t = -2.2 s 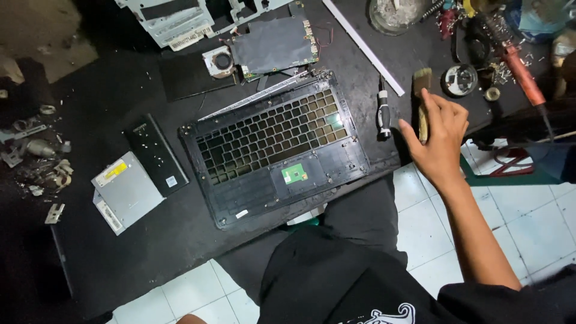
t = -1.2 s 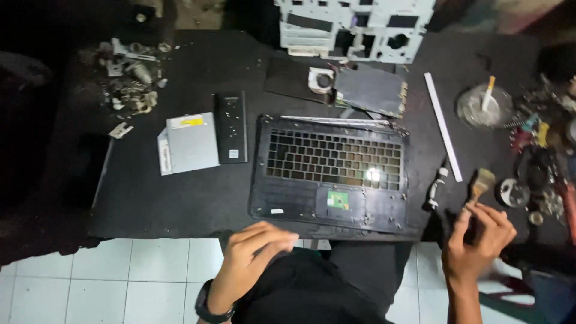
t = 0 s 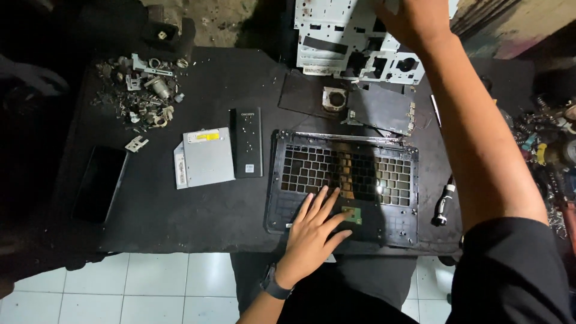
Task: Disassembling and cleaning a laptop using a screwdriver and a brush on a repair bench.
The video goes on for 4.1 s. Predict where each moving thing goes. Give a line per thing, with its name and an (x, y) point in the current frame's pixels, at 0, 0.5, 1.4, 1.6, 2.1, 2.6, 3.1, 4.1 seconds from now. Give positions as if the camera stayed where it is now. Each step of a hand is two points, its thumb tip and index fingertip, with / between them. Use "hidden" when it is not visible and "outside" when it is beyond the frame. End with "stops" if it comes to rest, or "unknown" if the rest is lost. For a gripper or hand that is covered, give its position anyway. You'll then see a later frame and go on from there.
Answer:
silver metal keyboard backplate: (371, 35) (370, 37) (371, 189) (351, 194) (345, 190) (349, 190) (344, 185) (349, 210)
black laptop palmrest with keyboard grid: (344, 187) (344, 187) (344, 187) (344, 187) (344, 187) (341, 192) (336, 186) (339, 205)
left hand: (350, 231)/(352, 213) (350, 231)/(353, 210) (257, 207)/(264, 194) (278, 209)/(274, 184) (295, 218)/(283, 193) (290, 197)/(276, 164) (308, 194)/(290, 160) (270, 186)/(259, 165)

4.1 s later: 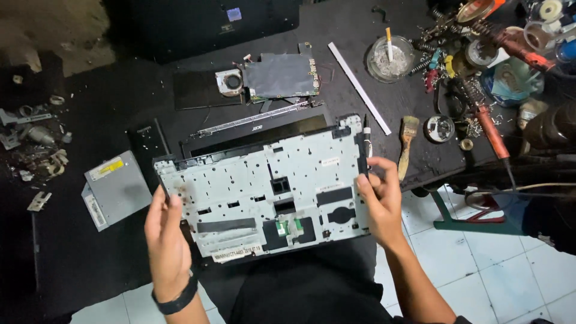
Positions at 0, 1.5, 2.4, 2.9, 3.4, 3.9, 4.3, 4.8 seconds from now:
silver metal keyboard backplate: (268, 193) (291, 219) (269, 183) (271, 180) (271, 181) (270, 173) (266, 167) (263, 168)
black laptop palmrest with keyboard grid: (266, 189) (293, 215) (270, 180) (271, 178) (272, 179) hidden hidden hidden
left hand: (174, 200)/(164, 181) (203, 210)/(202, 191) (176, 154)/(185, 164) (187, 156)/(181, 152) (227, 188)/(197, 162) (228, 176)/(199, 150) (227, 175)/(195, 147) (242, 185)/(217, 155)
right hand: (362, 179)/(365, 163) (371, 149)/(373, 161) (318, 118)/(328, 117) (321, 115)/(329, 110) (316, 138)/(319, 117) (316, 132)/(313, 114) (315, 129)/(312, 112) (304, 144)/(310, 119)

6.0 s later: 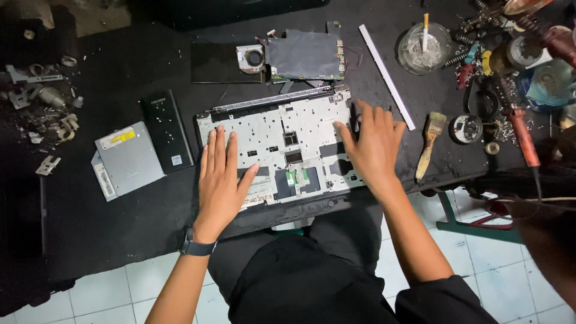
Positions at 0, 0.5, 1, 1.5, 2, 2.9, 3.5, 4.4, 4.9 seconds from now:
right hand: (336, 126)/(357, 105) (330, 126)/(341, 116) (337, 121)/(358, 108) (337, 122)/(355, 105) (343, 110)/(347, 84) (344, 120)/(354, 104) (345, 118)/(353, 102) (350, 126)/(352, 104) (350, 123)/(355, 103)

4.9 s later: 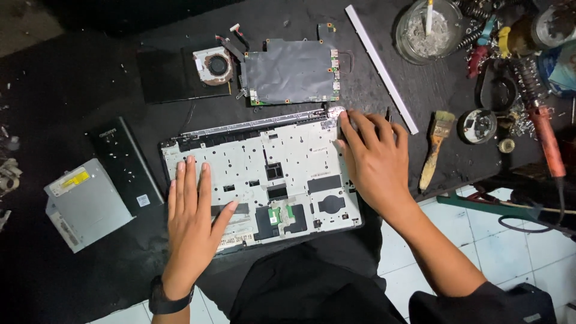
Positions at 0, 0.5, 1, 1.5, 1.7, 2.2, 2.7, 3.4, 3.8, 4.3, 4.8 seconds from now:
silver metal keyboard backplate: (263, 181) (263, 181) (263, 181) (263, 182) (262, 182) (261, 184) (262, 181) (262, 182) (264, 189) stops
left hand: (235, 205)/(207, 164) (234, 205)/(207, 165) (234, 206)/(205, 166) (234, 206)/(206, 166) (234, 207)/(205, 166) (233, 208)/(204, 168) (235, 206)/(205, 166) (233, 205)/(203, 165) (235, 203)/(203, 167) (199, 180)/(170, 138) (199, 186)/(167, 146)
right hand: (337, 138)/(342, 116) (342, 119)/(343, 108) (344, 108)/(344, 108) (361, 107)/(350, 106) (352, 112)/(347, 106) (356, 115)/(344, 107) (325, 147)/(338, 111) (325, 143)/(342, 99) (310, 165)/(323, 129) (313, 163)/(322, 129) (315, 161)/(322, 128)

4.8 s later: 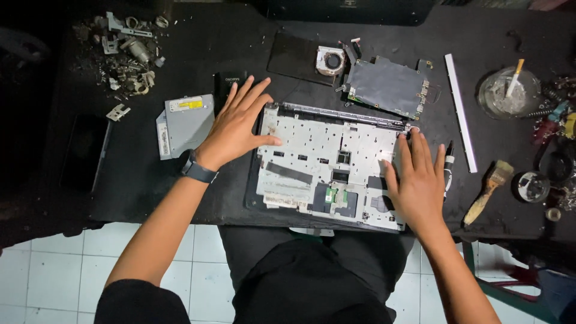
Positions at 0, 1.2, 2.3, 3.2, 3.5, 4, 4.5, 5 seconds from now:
black and white screwdriver: (447, 169) (447, 169) (447, 169) (447, 169) (442, 174) (453, 197) (428, 236) (420, 230)
tiny screw: hidden hidden hidden hidden hidden (343, 208) (348, 226) (349, 222)
left hand: (282, 145)/(272, 104) (284, 146)/(272, 104) (248, 92)/(249, 91) (236, 70)/(233, 70) (242, 76)/(240, 77) (341, 212)/(330, 199) (344, 227)/(327, 213) (343, 224)/(328, 210)
right hand: (383, 161)/(400, 136) (388, 157)/(400, 133) (387, 155)/(399, 133) (466, 172)/(477, 175) (435, 183)/(453, 193) (463, 205)/(467, 192) (440, 239)/(487, 245) (428, 242)/(473, 238)

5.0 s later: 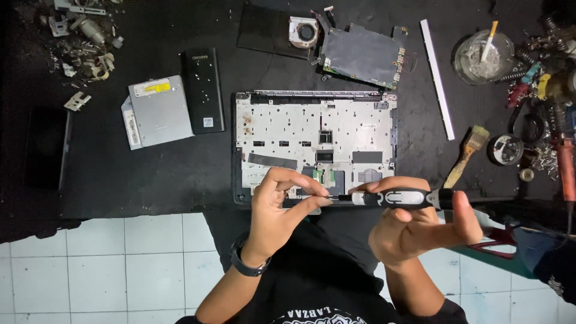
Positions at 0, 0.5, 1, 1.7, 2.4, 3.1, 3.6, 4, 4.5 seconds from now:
black and white screwdriver: (398, 198) (412, 192) (440, 88) (409, 88) (409, 93) (416, 87) (418, 82) (416, 91) (420, 94)
tiny screw: (329, 197) (350, 190) (390, 98) hidden hidden hidden hidden hidden hidden
left hand: (324, 200)/(307, 187) (344, 194)/(328, 184) (387, 162)/(388, 119) (387, 156)/(387, 116) (385, 156)/(385, 117) (386, 156)/(386, 117) (387, 155)/(385, 119) (387, 156)/(387, 117) (388, 156)/(390, 123)
right hand: (406, 209)/(448, 201) (380, 194)/(462, 194) (425, 92)/(488, 73) (399, 98)/(432, 73) (396, 102)/(430, 80) (400, 96)/(438, 73) (399, 90)/(440, 60) (395, 96)/(437, 75) (399, 94)/(446, 77)

